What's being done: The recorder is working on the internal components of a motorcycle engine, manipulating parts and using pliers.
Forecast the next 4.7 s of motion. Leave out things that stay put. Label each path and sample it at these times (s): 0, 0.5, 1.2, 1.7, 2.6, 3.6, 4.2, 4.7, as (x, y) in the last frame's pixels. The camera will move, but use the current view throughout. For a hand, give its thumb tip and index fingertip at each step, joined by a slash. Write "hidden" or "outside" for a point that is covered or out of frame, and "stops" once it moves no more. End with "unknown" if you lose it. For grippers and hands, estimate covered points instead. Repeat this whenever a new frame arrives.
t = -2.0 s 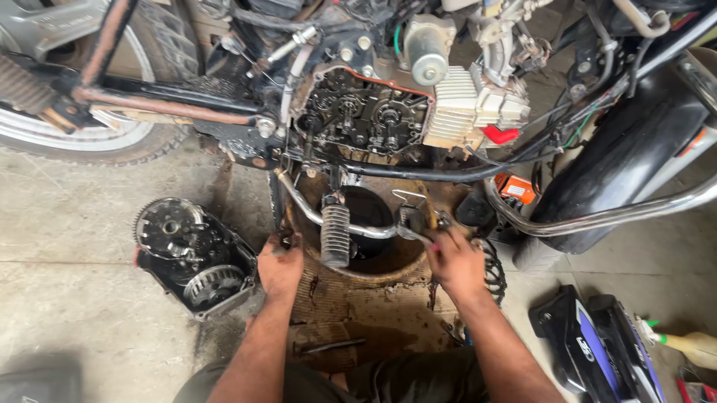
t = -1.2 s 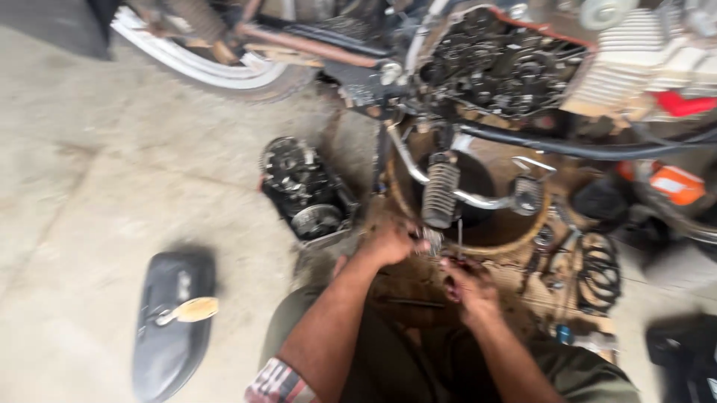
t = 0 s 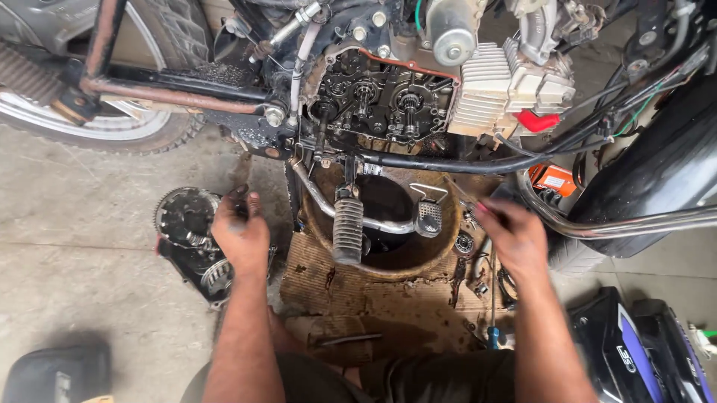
red-handled screwdriver: (473, 203) (435, 155) (439, 156) (430, 149) (436, 151) (474, 247) (476, 248) (479, 250)
small oily metal lever: hidden hidden hidden hidden (389, 152) (438, 235) (459, 270) (439, 286)
left hand: (250, 195)/(240, 189) (248, 188)/(242, 184) (273, 184)/(266, 191) (391, 148)/(393, 150) (384, 139)/(386, 144) (434, 246)/(440, 235) (445, 275)/(458, 270) (444, 298)/(443, 289)
right hand: (478, 214)/(483, 205) (432, 163)/(435, 149) (430, 160)/(434, 150) (428, 155)/(431, 145) (433, 159)/(434, 152) (486, 259)/(482, 255) stops

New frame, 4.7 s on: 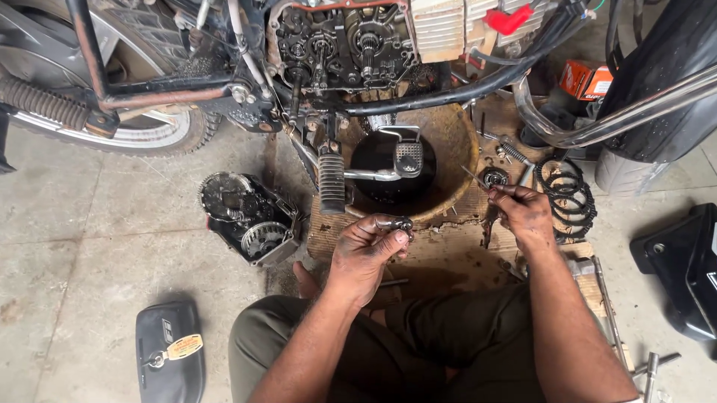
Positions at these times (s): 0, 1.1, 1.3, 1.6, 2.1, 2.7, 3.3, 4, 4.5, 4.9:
red-handled screwdriver: (485, 187) (483, 186) (481, 184) (482, 181) (466, 158) (409, 88) (410, 91) (416, 88) stops
small oily metal lever: (397, 225) (385, 239) (375, 235) (360, 233) hidden hidden hidden hidden hidden hidden
left hand: (401, 236)/(402, 228) (394, 248)/(385, 236) (381, 239)/(378, 230) (366, 239)/(364, 236) (396, 243)/(387, 241) (358, 143)/(357, 136) (358, 142)/(356, 134) (369, 95)/(369, 94) (373, 94)/(369, 94) (378, 91)/(368, 95)
right hand: (494, 194)/(492, 191) (489, 193)/(489, 190) (490, 192)/(490, 188) (494, 189)/(493, 187) (477, 170)/(482, 160) (406, 97)/(410, 84) (410, 99)/(410, 87) (413, 94)/(414, 85) (414, 96)/(418, 89) (416, 99)/(420, 91)

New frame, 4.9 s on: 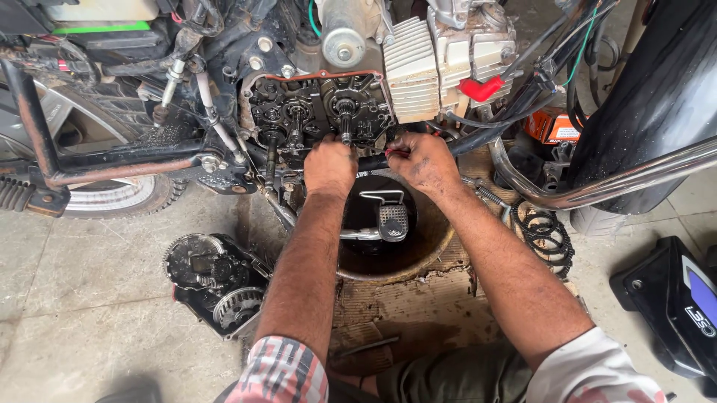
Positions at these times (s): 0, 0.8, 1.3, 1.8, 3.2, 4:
red-handled screwdriver: (391, 152) (472, 256) (455, 256) (455, 255) (454, 257) (375, 163)
small dark metal piece: hidden (336, 323) (346, 301) (336, 296) (345, 292) hidden
left hand: (351, 151)/(341, 154) (350, 321)/(341, 312) (345, 302)/(341, 294) (332, 302)/(333, 297) (343, 295)/(339, 293) (384, 343)/(370, 335)
right hand: (391, 160)/(393, 152) (480, 265)/(479, 258) (466, 263)/(466, 258) (463, 264)/(465, 257) (467, 269)/(468, 262) (375, 166)/(382, 159)

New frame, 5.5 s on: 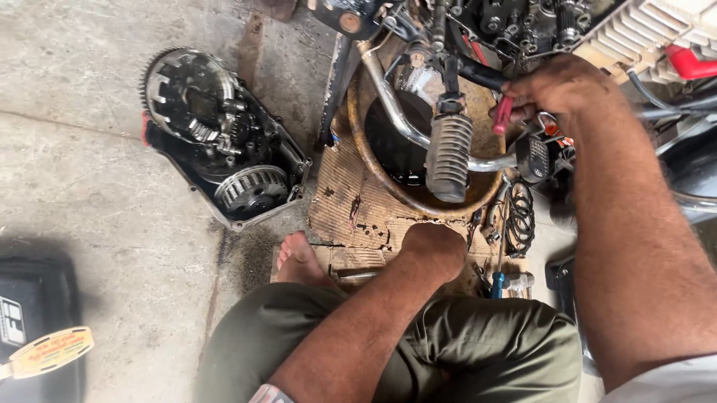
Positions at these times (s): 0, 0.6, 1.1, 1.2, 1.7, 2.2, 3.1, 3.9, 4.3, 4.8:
red-handled screwdriver: (503, 112) (516, 113) (517, 115) (518, 117) (518, 104) (528, 127) hidden hidden hidden hidden
right hand: (504, 88)/(506, 102) (509, 91)/(512, 93) (504, 90)/(504, 88) (508, 87)/(505, 92) (511, 73)/(510, 80) (511, 84)/(514, 87) (521, 83)/(522, 88) (515, 81)/(516, 86) (523, 87)/(519, 98) (521, 84)/(519, 90)

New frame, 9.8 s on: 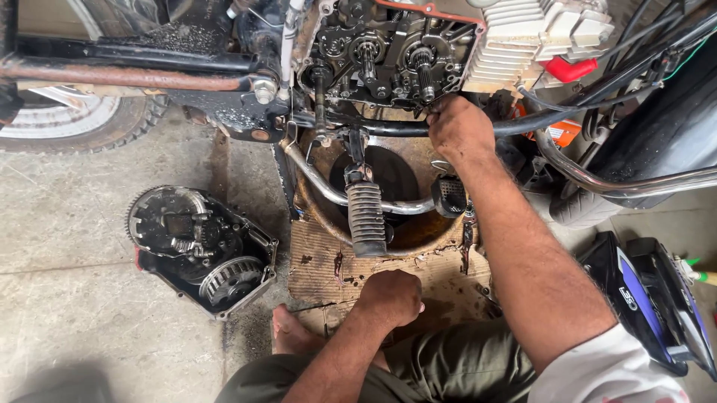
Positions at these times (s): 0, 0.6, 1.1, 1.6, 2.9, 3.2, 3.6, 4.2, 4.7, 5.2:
right hand: (431, 117)/(439, 119) (431, 120)/(436, 125) (415, 127)/(425, 129) (419, 116)/(429, 119) (437, 120)/(445, 127) (427, 118)/(429, 123) (418, 123)/(422, 124) (420, 123)/(425, 124) (421, 119)/(425, 118) (424, 124)/(426, 127)

